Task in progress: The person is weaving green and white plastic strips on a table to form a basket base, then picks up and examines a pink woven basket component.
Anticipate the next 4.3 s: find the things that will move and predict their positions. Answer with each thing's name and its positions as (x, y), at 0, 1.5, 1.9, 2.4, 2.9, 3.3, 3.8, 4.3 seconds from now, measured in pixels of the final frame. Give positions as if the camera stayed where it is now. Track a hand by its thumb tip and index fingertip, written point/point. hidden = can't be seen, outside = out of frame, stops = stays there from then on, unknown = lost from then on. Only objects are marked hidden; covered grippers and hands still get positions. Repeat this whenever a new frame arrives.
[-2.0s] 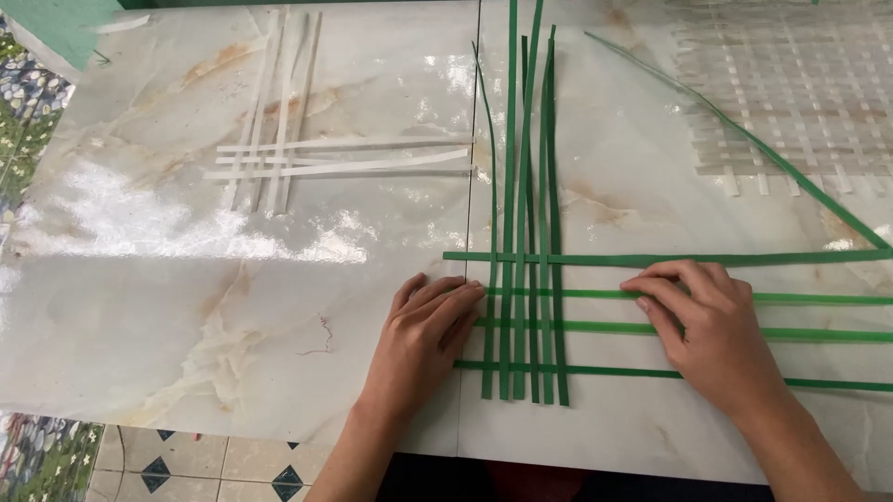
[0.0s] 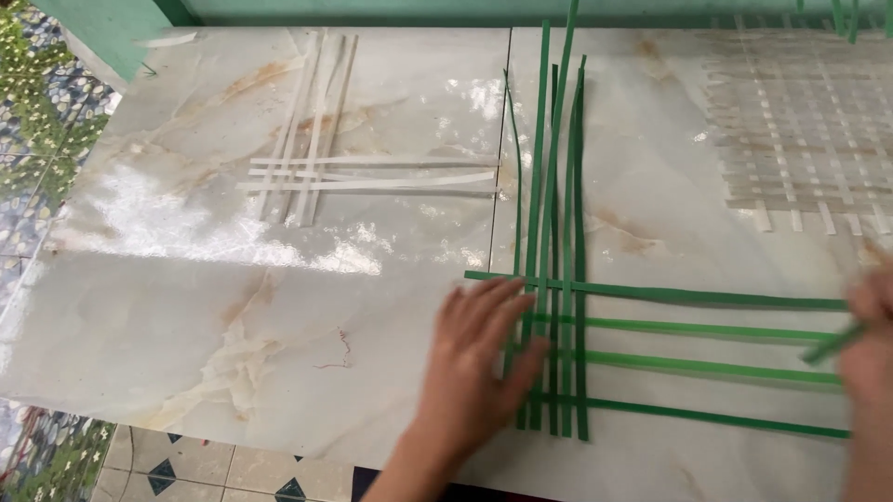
long green plastic strip: (837, 342) (673, 174) (700, 199) (686, 204) (719, 203) (692, 218) (665, 245) (643, 245)
left hand: (543, 341)/(538, 300) (598, 350)/(595, 319) (600, 349)/(595, 316) stops
right hand: outside (669, 245)/(669, 243) (686, 284)/(689, 283) (695, 291)/(702, 287) (722, 302)/(728, 292) (682, 309)/(700, 302) (671, 320)/(680, 328) (647, 371)/(641, 279)

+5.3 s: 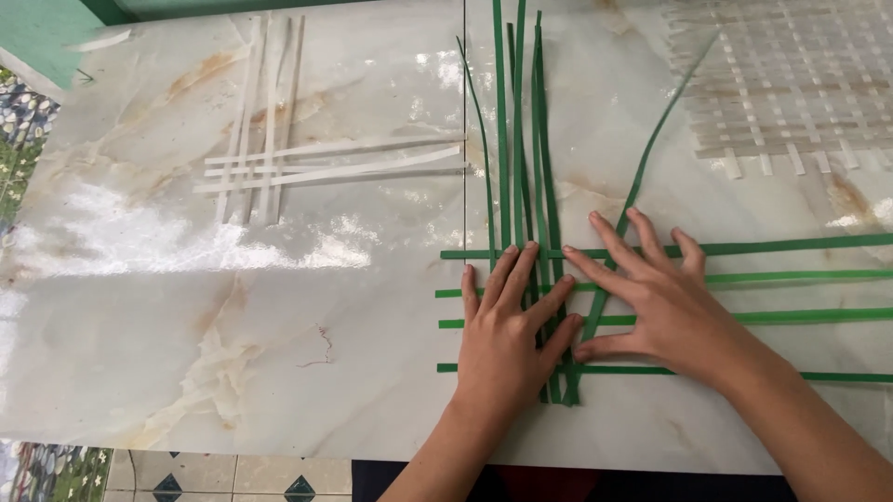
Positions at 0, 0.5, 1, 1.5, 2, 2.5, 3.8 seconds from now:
long green plastic strip: (627, 212) (586, 213) (570, 207) (564, 210) (579, 203) stops
left hand: (576, 316)/(572, 281) (577, 317)/(573, 282) (575, 316)/(572, 281) (573, 321)/(575, 288) (547, 325)/(556, 280) (605, 368)/(567, 285) (597, 383)/(573, 310)
right hand: (574, 357)/(564, 253) (585, 360)/(577, 257) (582, 358)/(570, 254) (578, 363)/(567, 256) (663, 402)/(681, 357) (588, 331)/(601, 272) (633, 352)/(652, 293)

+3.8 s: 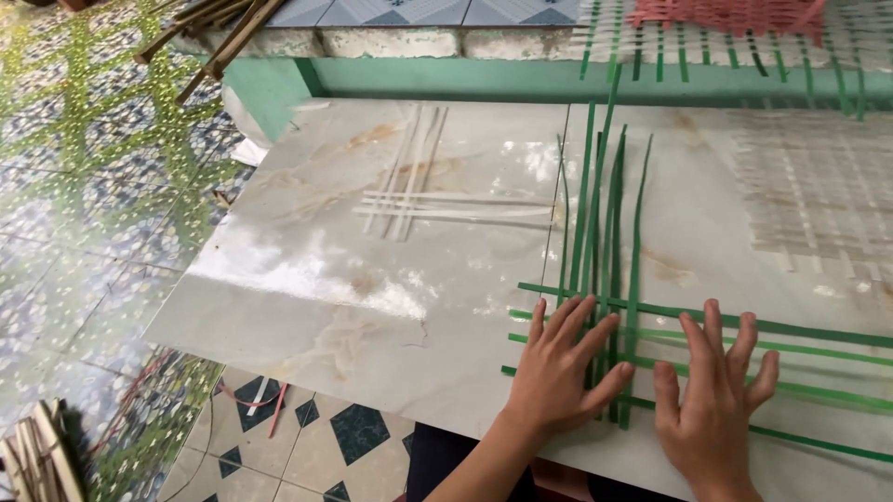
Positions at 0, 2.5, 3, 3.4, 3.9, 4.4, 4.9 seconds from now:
left hand: (628, 367)/(617, 318) (491, 455)/(482, 487) (599, 313)/(574, 268) (605, 320)/(585, 274) (611, 336)/(600, 291) (604, 334)/(597, 290) (603, 330)/(597, 287)

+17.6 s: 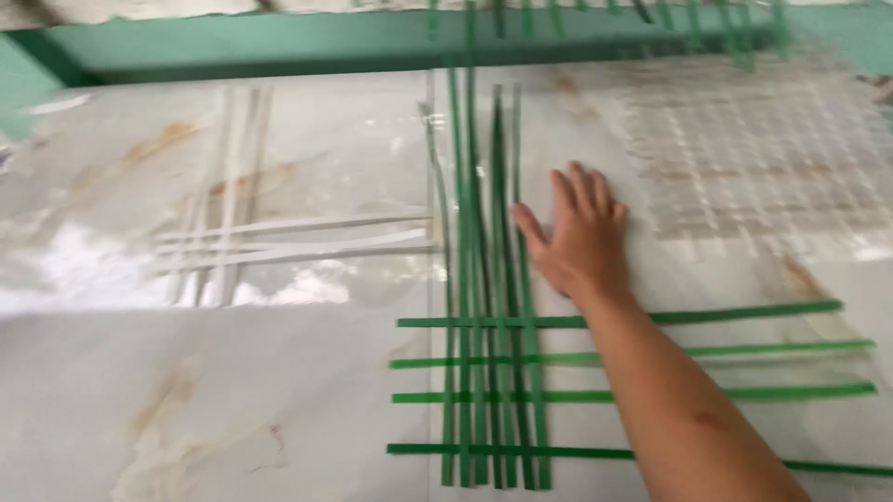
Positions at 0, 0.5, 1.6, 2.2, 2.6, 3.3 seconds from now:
left hand: outside (421, 205)/(419, 188) (460, 207)/(379, 172) (405, 184)/(395, 173) (403, 187)/(397, 179) (401, 185)/(400, 184)
right hand: (514, 210)/(555, 177) (516, 211)/(550, 178) (512, 217)/(544, 202) (546, 210)/(565, 256) (562, 213)/(571, 265) (666, 161)/(607, 186)

